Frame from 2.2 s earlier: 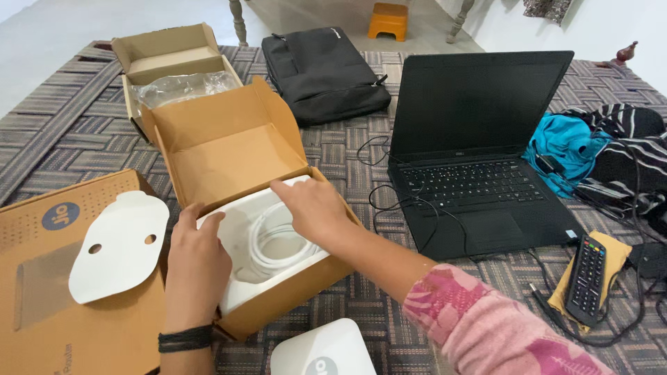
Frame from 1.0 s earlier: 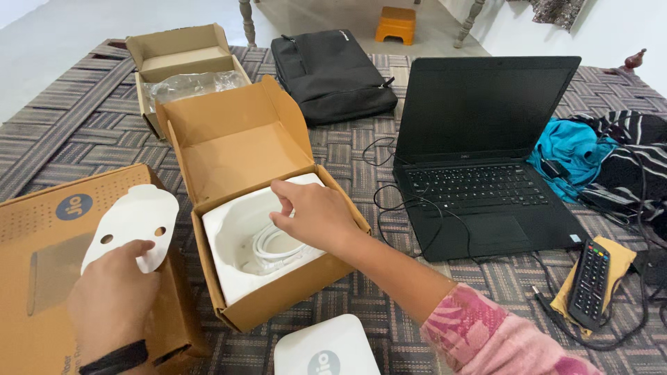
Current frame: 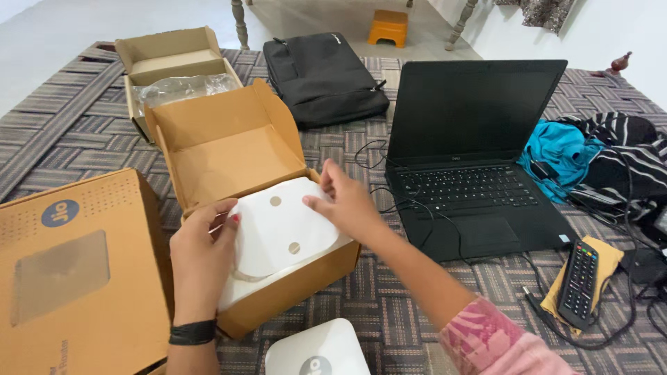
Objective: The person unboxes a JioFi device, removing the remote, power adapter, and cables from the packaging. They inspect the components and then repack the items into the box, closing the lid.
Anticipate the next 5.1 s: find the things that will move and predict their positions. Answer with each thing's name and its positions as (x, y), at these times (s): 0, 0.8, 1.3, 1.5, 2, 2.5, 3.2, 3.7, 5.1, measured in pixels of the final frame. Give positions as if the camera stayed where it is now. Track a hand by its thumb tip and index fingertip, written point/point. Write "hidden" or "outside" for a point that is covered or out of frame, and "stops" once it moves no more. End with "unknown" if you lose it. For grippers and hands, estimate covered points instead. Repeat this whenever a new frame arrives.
white card insert with two holes: (283, 225) (279, 240) (284, 241) (281, 234) (281, 234) (281, 234) (283, 235) (293, 233) (291, 231)
white square Jio device: (317, 355) (317, 355) (317, 355) (317, 355) (317, 357) (365, 311) (366, 338) (366, 338) (373, 301)
white power adapter with bundled cord: hidden hidden hidden hidden hidden (304, 356) (388, 331) (393, 268) (375, 274)
left hand: (231, 218)/(230, 202) (281, 257)/(272, 230) (275, 258)/(273, 225) (280, 271)/(281, 252) (299, 283)/(311, 250) (282, 259)/(293, 231) (281, 256)/(281, 247) (293, 251)/(295, 240) (344, 304)/(337, 299)
right hand: (305, 198)/(323, 185) (296, 224)/(288, 204) (307, 295)/(314, 280) (315, 304)/(326, 286) outside/(328, 343) (369, 364)/(369, 317) (405, 327)/(381, 285) (414, 245)/(383, 226) (374, 326)/(378, 280)

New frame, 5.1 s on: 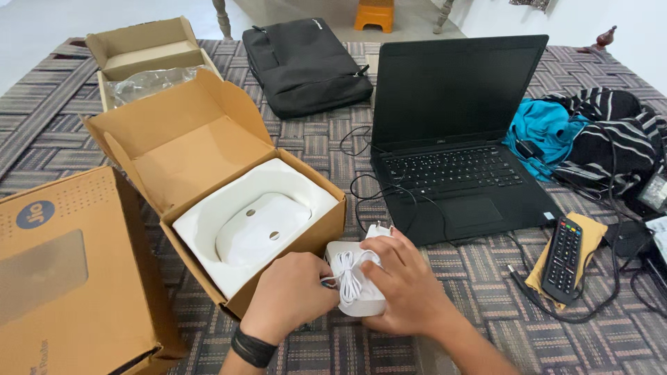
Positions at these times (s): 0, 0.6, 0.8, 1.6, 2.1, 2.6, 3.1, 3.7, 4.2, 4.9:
white card insert with two holes: (263, 227) (263, 227) (263, 227) (263, 227) (271, 215) (266, 214) (258, 196) (159, 142) (167, 146) (173, 149)
white power adapter with bundled cord: (363, 260) (360, 253) (365, 253) (386, 254) (381, 196) (355, 189) (350, 187) (274, 196) (259, 216) (250, 243)
left hand: (332, 291)/(326, 287) (316, 252)/(313, 235) (324, 247)/(325, 230) (290, 210)/(293, 192) (292, 224)/(278, 238) (292, 227)/(277, 242) (275, 222)/(264, 204) (203, 189)/(185, 157) (206, 190)/(192, 159) (208, 190)/(195, 160)
right hand: (363, 312)/(365, 266) (364, 339)/(372, 278) (370, 284)/(378, 258) (381, 282)/(400, 231) (391, 208)/(387, 168) (361, 195)/(363, 173) (358, 192)/(358, 175) (274, 218)/(285, 163) (261, 227)/(261, 202) (271, 260)/(251, 244)

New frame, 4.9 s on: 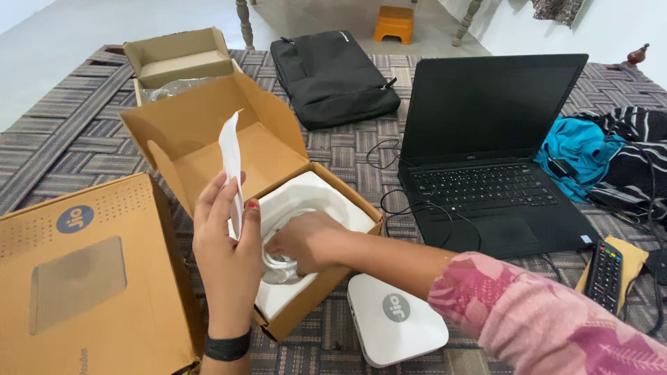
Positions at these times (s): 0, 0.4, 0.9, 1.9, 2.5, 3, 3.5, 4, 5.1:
white card insert with two holes: (232, 167) (234, 170) (236, 169) (253, 174) (252, 174) (252, 173) (248, 173) (242, 171) (242, 171)
white power adapter with bundled cord: (279, 255) (282, 252) (285, 251) (303, 241) (297, 245) (296, 246) (294, 242) (297, 235) (296, 235)
left hand: (251, 204)/(239, 175) (252, 205)/(240, 177) (254, 204)/(240, 178) (271, 211)/(254, 182) (272, 211)/(254, 182) (272, 210)/(256, 181) (270, 208)/(252, 179) (263, 209)/(245, 180) (264, 207)/(246, 179)
right hand: (300, 274)/(281, 256) (297, 283)/(278, 253) (277, 267)/(267, 230) (318, 231)/(304, 206) (300, 232)/(289, 215) (301, 227)/(291, 215) (298, 227)/(280, 220) (291, 236)/(282, 206) (298, 249)/(300, 215)

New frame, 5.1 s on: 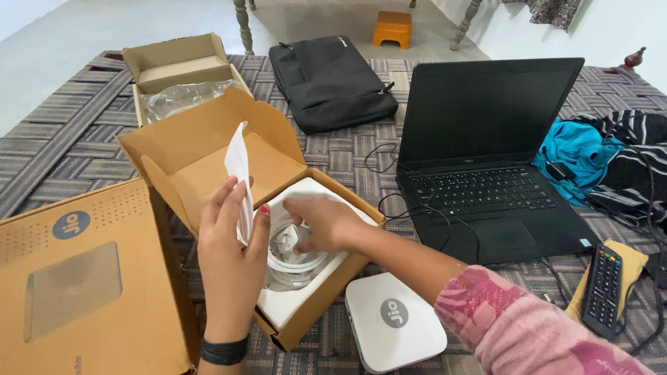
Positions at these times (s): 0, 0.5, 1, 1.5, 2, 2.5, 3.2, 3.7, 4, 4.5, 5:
white card insert with two holes: (240, 177) (238, 175) (241, 175) (238, 175) (241, 178) (239, 178) (242, 179) (246, 179) (245, 181) (245, 186) (269, 195)
white power adapter with bundled cord: (294, 240) (289, 245) (285, 244) (286, 246) (288, 248) (286, 238) (291, 248) (285, 255) stops
left hand: (261, 212)/(243, 185) (261, 211)/(243, 184) (262, 214)/(244, 185) (261, 213)/(242, 182) (262, 216)/(246, 185) (261, 213)/(243, 184) (264, 215)/(246, 184) (268, 216)/(250, 185) (267, 214)/(249, 184) (270, 212)/(249, 187) (254, 216)/(259, 198)
right hand: (296, 254)/(298, 220) (293, 256)/(277, 224) (294, 258)/(279, 224) (271, 258)/(269, 244) (299, 253)/(279, 220) (296, 245)/(281, 205) (316, 273)/(295, 221) (303, 282)/(280, 221) (316, 279)/(283, 223) (294, 283)/(286, 227) (304, 202)/(308, 195)

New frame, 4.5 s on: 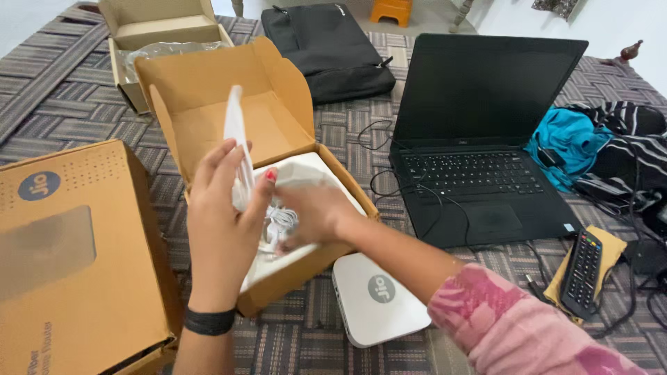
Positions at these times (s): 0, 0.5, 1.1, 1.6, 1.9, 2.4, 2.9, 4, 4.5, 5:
white card insert with two holes: (238, 146) (263, 153) (258, 157) (297, 190) (296, 200) (289, 211) (262, 240) stops
white square Jio device: (381, 295) (381, 295) (381, 295) (381, 295) (381, 295) (381, 295) (400, 297) (325, 182) (290, 197) (298, 162)
left hand: (264, 177)/(241, 149) (247, 180)/(252, 161) (250, 190)/(253, 170) (303, 225)/(296, 221) (300, 240)/(289, 232) (292, 236)/(274, 214) (394, 342)/(386, 255) (327, 241)/(267, 145) (229, 223)/(209, 176) (221, 201)/(223, 161)
right hand: (285, 253)/(278, 196) (298, 171)/(303, 165) (341, 121)/(350, 131) (322, 174)/(346, 162) (327, 198)/(329, 176) (309, 207)/(295, 184) (407, 255)/(431, 255) (369, 181)/(376, 182) (336, 179)/(338, 189) (355, 127)/(353, 141)

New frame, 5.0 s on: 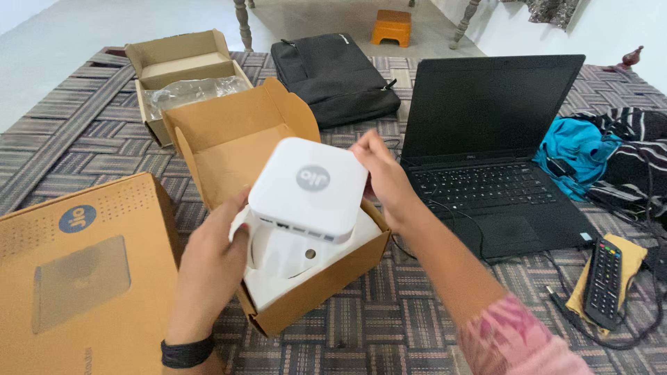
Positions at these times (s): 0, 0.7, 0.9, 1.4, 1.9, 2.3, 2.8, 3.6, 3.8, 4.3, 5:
brown cardboard box with white foam lining: (283, 210) (283, 210) (283, 210) (283, 210) (283, 210) (283, 210) (283, 210) (286, 210) (292, 209) (297, 210) (304, 227)
white square Jio device: (311, 187) (292, 206) (301, 219) (302, 232) (294, 235) (293, 235) (300, 233) stops
left hand: (242, 226)/(242, 190) (280, 233)/(241, 193) (277, 235)/(243, 198) (275, 237)/(247, 212) (267, 239)/(249, 229) (268, 241)/(248, 233) (254, 212)/(200, 186) (248, 206)/(205, 185) (251, 210)/(204, 188) (247, 212)/(172, 183) (243, 247)/(196, 161)
right hand: (361, 152)/(360, 164) (303, 151)/(311, 160) (299, 164)/(311, 168) (302, 183)/(304, 178) (290, 207)/(288, 191) (295, 211)/(284, 199) (316, 186)/(325, 177) (309, 140)/(326, 128) (318, 124)/(330, 112) (346, 169)/(351, 146) (363, 195)/(361, 179)

